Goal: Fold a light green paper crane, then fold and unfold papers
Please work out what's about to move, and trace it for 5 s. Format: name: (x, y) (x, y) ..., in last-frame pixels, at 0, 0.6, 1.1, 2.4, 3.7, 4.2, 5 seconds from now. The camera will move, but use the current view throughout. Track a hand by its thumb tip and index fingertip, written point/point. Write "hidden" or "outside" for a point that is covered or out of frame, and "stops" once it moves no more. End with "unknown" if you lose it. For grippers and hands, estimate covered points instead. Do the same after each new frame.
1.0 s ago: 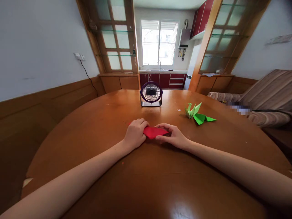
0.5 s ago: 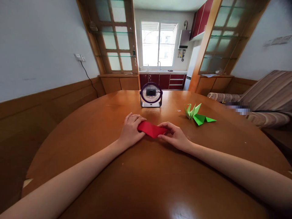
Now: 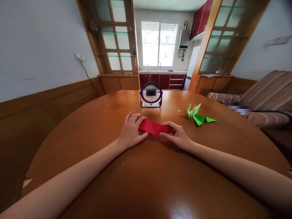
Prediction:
red origami paper: (153, 128) (153, 127) (150, 122) (152, 127) (181, 111) (182, 112) (183, 113)
left hand: (147, 131)/(148, 119) (143, 128)/(147, 113) (144, 124)/(136, 106) (139, 117)/(139, 116) (144, 125)/(147, 119) (144, 126)/(147, 120) (140, 121)/(143, 118)
right hand: (160, 135)/(160, 127) (163, 130)/(162, 128) (168, 125)/(165, 124) (168, 131)/(166, 128) (185, 118)/(185, 116) (185, 118)/(187, 115) (171, 140)/(168, 139)

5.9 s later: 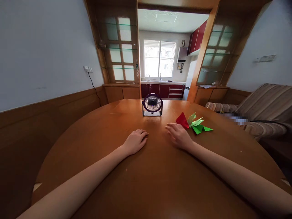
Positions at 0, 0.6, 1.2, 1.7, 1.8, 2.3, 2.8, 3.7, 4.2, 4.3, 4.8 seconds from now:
red origami paper: (182, 120) (182, 120) (182, 120) (182, 122) (182, 122) (156, 126) (151, 128) (156, 135) (154, 131) (156, 131) (157, 139)
left hand: (147, 138)/(149, 136) (145, 134)/(150, 133) (157, 149)/(162, 146) (155, 147)/(157, 145) (156, 147)/(157, 145) (154, 130)/(150, 120) (150, 128)/(146, 123) (155, 133)/(152, 128) (153, 129)/(151, 126) (154, 129)/(151, 125) (153, 129)/(155, 134)
right hand: (169, 133)/(165, 129) (170, 141)/(165, 136) (163, 153)/(155, 149) (184, 130)/(183, 119) (185, 130)/(184, 124) (163, 141)/(159, 141) (162, 136)/(157, 133) (161, 133)/(165, 136) (162, 130)/(163, 137) (161, 131)/(163, 130) (162, 133)/(163, 139)

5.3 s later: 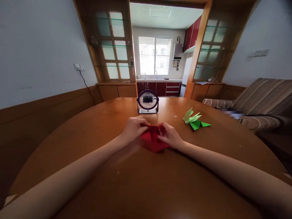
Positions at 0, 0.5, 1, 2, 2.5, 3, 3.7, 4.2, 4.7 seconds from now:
red origami paper: (153, 138) (153, 133) (154, 131) (156, 129) (150, 133) (154, 136) (146, 140) (155, 141) (149, 137)
left hand: (149, 127)/(151, 128) (147, 121)/(149, 125) (149, 130)/(147, 133) (151, 125)/(154, 125) (150, 123)/(142, 129) (153, 137)/(148, 133) (149, 127)/(148, 130) (152, 129)/(149, 129) (144, 125)/(145, 128)
right hand: (156, 136)/(158, 132) (157, 131)/(157, 122) (159, 125)/(163, 121) (161, 124)/(163, 123) (156, 136)/(153, 137) (164, 125)/(161, 124) (156, 130)/(161, 128) (158, 129)/(158, 130) (158, 127)/(160, 125)

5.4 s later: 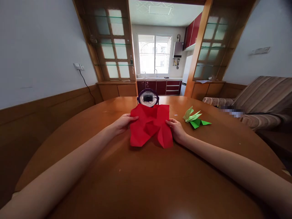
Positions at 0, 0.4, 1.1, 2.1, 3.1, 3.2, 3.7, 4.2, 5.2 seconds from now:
red origami paper: (151, 125) (155, 122) (154, 124) (147, 123) (143, 131) (142, 130) (125, 133) (109, 134) (109, 135)
light green paper crane: (192, 116) (192, 116) (192, 116) (192, 116) (192, 116) (192, 116) (192, 116) (188, 115) (184, 111)
left hand: (140, 118)/(141, 117) (146, 123)/(148, 121) (150, 124)/(149, 121) (136, 120)/(137, 118) (124, 130)/(123, 126) (126, 126)/(126, 112) (135, 129)/(136, 122) (136, 129)/(137, 123) unknown
right hand: (165, 121)/(168, 121) (163, 122)/(166, 119) (158, 130)/(160, 119) (161, 127)/(165, 117) (166, 130)/(158, 116) (163, 133)/(154, 124) (170, 118)/(169, 116) (183, 115)/(183, 106) (185, 116)/(183, 116)

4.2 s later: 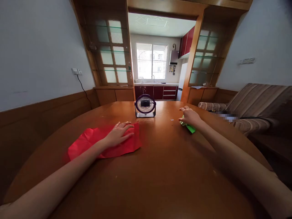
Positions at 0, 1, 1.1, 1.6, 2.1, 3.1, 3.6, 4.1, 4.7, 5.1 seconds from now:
light green paper crane: (183, 120) (180, 117) (180, 118) (174, 120) (164, 122) (144, 132) (144, 126) (144, 128) (147, 128) (143, 128)
right hand: (179, 120)/(179, 112) (180, 121)/(179, 121) (180, 120)/(178, 116) (176, 121)/(173, 121) (164, 123)/(163, 122) (149, 133)/(148, 129) (147, 136)/(148, 134) (147, 137)/(149, 133) (154, 133)/(155, 132) (149, 136)/(148, 130)

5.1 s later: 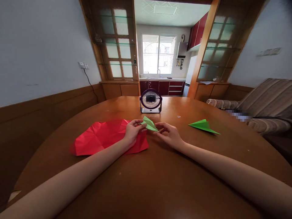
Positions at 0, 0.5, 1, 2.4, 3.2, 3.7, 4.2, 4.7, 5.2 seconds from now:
light green paper crane: (150, 125) (152, 125) (152, 130) (153, 136) (156, 138) (148, 131) (153, 135) (152, 126) (155, 124)
left hand: (147, 124)/(142, 122) (149, 126)/(147, 123) (153, 131)/(150, 119) (152, 127)/(153, 124) (156, 135)/(158, 128) (152, 126)/(147, 120) (151, 125)/(157, 132) (152, 135)/(156, 130) (156, 131)/(157, 136)
right hand: (156, 133)/(154, 127) (160, 128)/(158, 127) (158, 129)/(158, 125) (158, 131)/(154, 125) (159, 127)/(158, 130) (156, 135)/(156, 126) (158, 129)/(158, 132) (158, 130)/(157, 129) (159, 129)/(160, 124)

